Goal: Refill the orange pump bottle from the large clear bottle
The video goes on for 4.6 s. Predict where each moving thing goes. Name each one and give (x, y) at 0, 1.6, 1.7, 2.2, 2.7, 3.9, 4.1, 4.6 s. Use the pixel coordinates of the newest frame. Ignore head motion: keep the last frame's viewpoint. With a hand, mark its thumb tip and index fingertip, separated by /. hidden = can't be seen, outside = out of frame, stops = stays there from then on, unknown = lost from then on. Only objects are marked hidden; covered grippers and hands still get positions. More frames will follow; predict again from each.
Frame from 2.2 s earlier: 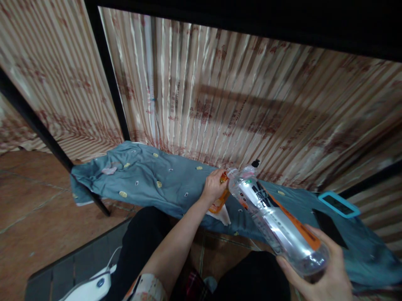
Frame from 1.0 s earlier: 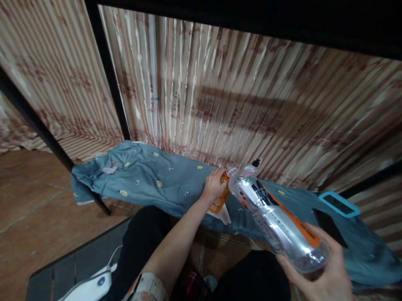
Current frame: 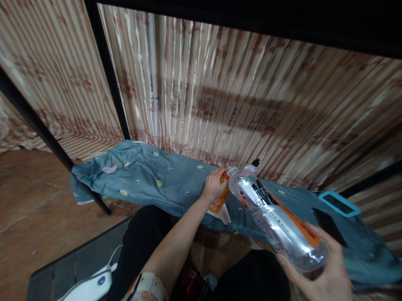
large clear bottle with silver and orange label: (276, 220) (273, 221) (272, 221) (268, 226) (266, 227) stops
right hand: (279, 250)/(307, 225) (275, 248)/(303, 228) (273, 248)/(303, 230) (265, 252)/(301, 236) (265, 252)/(299, 239) (262, 249)/(295, 238) (262, 250)/(295, 238) (260, 252)/(299, 238)

